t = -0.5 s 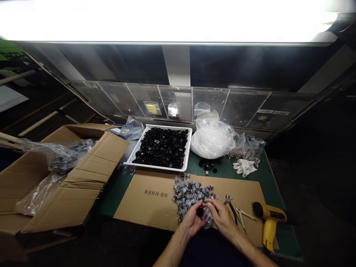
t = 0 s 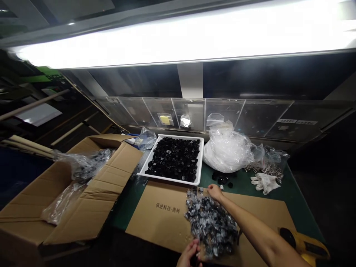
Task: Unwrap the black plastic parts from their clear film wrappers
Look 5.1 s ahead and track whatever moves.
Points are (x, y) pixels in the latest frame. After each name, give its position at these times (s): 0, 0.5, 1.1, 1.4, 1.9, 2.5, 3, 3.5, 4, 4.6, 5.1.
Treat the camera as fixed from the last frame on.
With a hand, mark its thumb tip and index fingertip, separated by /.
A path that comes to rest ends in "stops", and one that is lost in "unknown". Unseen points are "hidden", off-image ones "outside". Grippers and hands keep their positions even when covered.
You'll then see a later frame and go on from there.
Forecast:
bunch of clear film wrappers: hidden hidden hidden (254, 249) (251, 260) outside (250, 264) hidden hidden hidden hidden
small black plastic part: (206, 191) (206, 188) (229, 228) (233, 218) (227, 220) (232, 228) (230, 227) (229, 228) (228, 231) (217, 238) (196, 235)
right hand: (207, 191)/(207, 190) (206, 192)/(206, 189) (236, 229)/(230, 227) (246, 221)/(240, 220) (236, 222)/(233, 220) (237, 236)/(231, 227) (235, 236)/(231, 221) (237, 239)/(231, 226) (238, 236)/(234, 227) (226, 246)/(222, 248) (212, 208)/(216, 222)

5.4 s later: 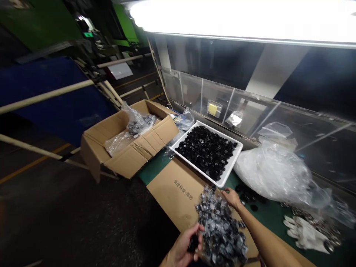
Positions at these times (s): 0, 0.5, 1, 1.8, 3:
bunch of clear film wrappers: hidden (236, 211) outside hidden hidden
small black plastic part: (194, 242) (197, 240) (230, 244) hidden hidden
small black plastic part: (225, 191) (229, 193) (245, 225) (249, 230) (235, 256)
left hand: (198, 223)/(203, 229) (201, 223)/(204, 225) (240, 231)/(239, 224) (248, 238)/(241, 231) (238, 232)/(247, 250)
right hand: (222, 190)/(224, 192) (231, 194)/(231, 198) (252, 233)/(248, 227) (250, 240)/(243, 227) outside/(245, 266)

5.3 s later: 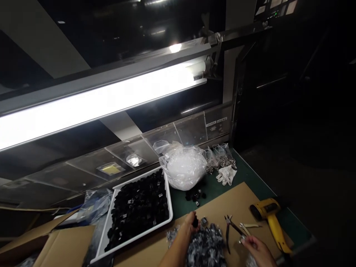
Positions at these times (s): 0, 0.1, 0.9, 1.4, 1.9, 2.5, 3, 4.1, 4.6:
bunch of clear film wrappers: (250, 261) (252, 265) outside (225, 266) outside outside (228, 263) hidden outside
small black plastic part: (242, 240) (243, 242) (210, 249) (209, 240) (208, 242) (212, 249) (215, 245) hidden hidden
small black plastic part: hidden hidden hidden hidden hidden hidden hidden (204, 225) (200, 254)
left hand: (202, 207)/(201, 210) (198, 207)/(198, 210) (206, 243)/(213, 242) (206, 247)/(204, 240) (207, 249)/(206, 244) (210, 257)/(210, 256) (194, 246)/(193, 247) outside (193, 251)/(203, 255)
right hand: (243, 239)/(245, 243) (244, 241)/(245, 246) (214, 254)/(213, 257) (215, 242)/(217, 243) (213, 243)/(211, 239) (213, 241)/(206, 256) (216, 238)/(209, 242) (205, 226)/(206, 223) (202, 252)/(204, 254)

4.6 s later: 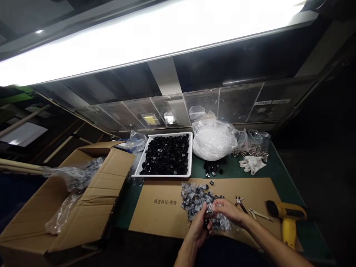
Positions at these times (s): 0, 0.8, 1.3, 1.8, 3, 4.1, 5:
bunch of clear film wrappers: (222, 222) (221, 228) (221, 231) (226, 243) (222, 215) (220, 235) (240, 244)
small black plastic part: (210, 208) (212, 207) (211, 211) (208, 216) hidden hidden hidden
small black plastic part: hidden hidden hidden hidden (213, 194) (212, 211) hidden
left hand: (205, 203)/(212, 209) (208, 204)/(211, 208) (208, 206)/(212, 211) (207, 202)/(212, 206) (209, 192)/(208, 189) (214, 200)/(218, 202) (203, 186)/(203, 183)
right hand: (214, 207)/(214, 209) (216, 209)/(215, 209) (215, 211)/(214, 214) (222, 222)/(217, 225) (218, 199)/(219, 191) (218, 213)/(217, 216) (234, 226)/(237, 235)

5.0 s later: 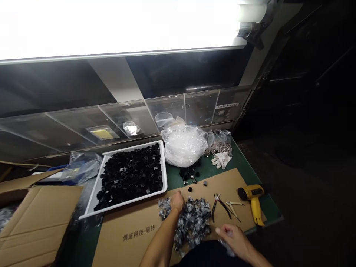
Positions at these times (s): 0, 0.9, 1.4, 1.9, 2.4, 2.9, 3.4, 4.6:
bunch of clear film wrappers: (227, 247) (215, 242) (213, 259) (220, 250) (222, 245) (210, 241) (212, 244) (230, 255)
small black plastic part: hidden (197, 222) (199, 228) (191, 199) (191, 196) hidden hidden hidden
small black plastic part: hidden hidden hidden hidden hidden (199, 222) (197, 231) (192, 190)
left hand: (183, 198)/(182, 195) (189, 222)/(186, 225) (197, 215)/(201, 215) (194, 201)/(193, 200) (193, 196)/(192, 198) (196, 217)/(198, 227) (195, 219)/(197, 216) (197, 196)/(195, 192)
right hand: (219, 231)/(223, 239) (207, 225)/(209, 231) (205, 236)/(209, 244) (220, 238)/(215, 236) (220, 229)/(217, 228) (205, 227)/(202, 220) (208, 224)/(206, 228) (229, 243)/(226, 241)

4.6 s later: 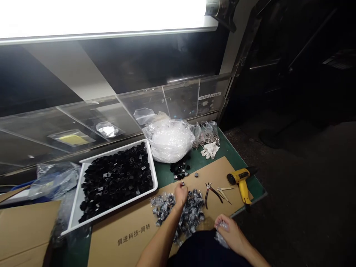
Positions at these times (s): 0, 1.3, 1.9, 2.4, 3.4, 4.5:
bunch of clear film wrappers: (221, 237) (210, 225) (210, 224) (208, 223) (204, 231) (214, 232)
small black plastic part: hidden (199, 215) (197, 217) (195, 211) (193, 220) (190, 191)
left hand: (189, 189)/(187, 186) (197, 216)/(197, 213) (193, 213)/(192, 216) (198, 214)/(196, 205) (192, 206)/(198, 208) (193, 193)/(190, 187)
right hand: (220, 227)/(217, 226) (202, 214)/(201, 212) (202, 213)/(204, 214) (198, 211)/(200, 212) (198, 220)/(193, 219) (215, 238)/(219, 238)

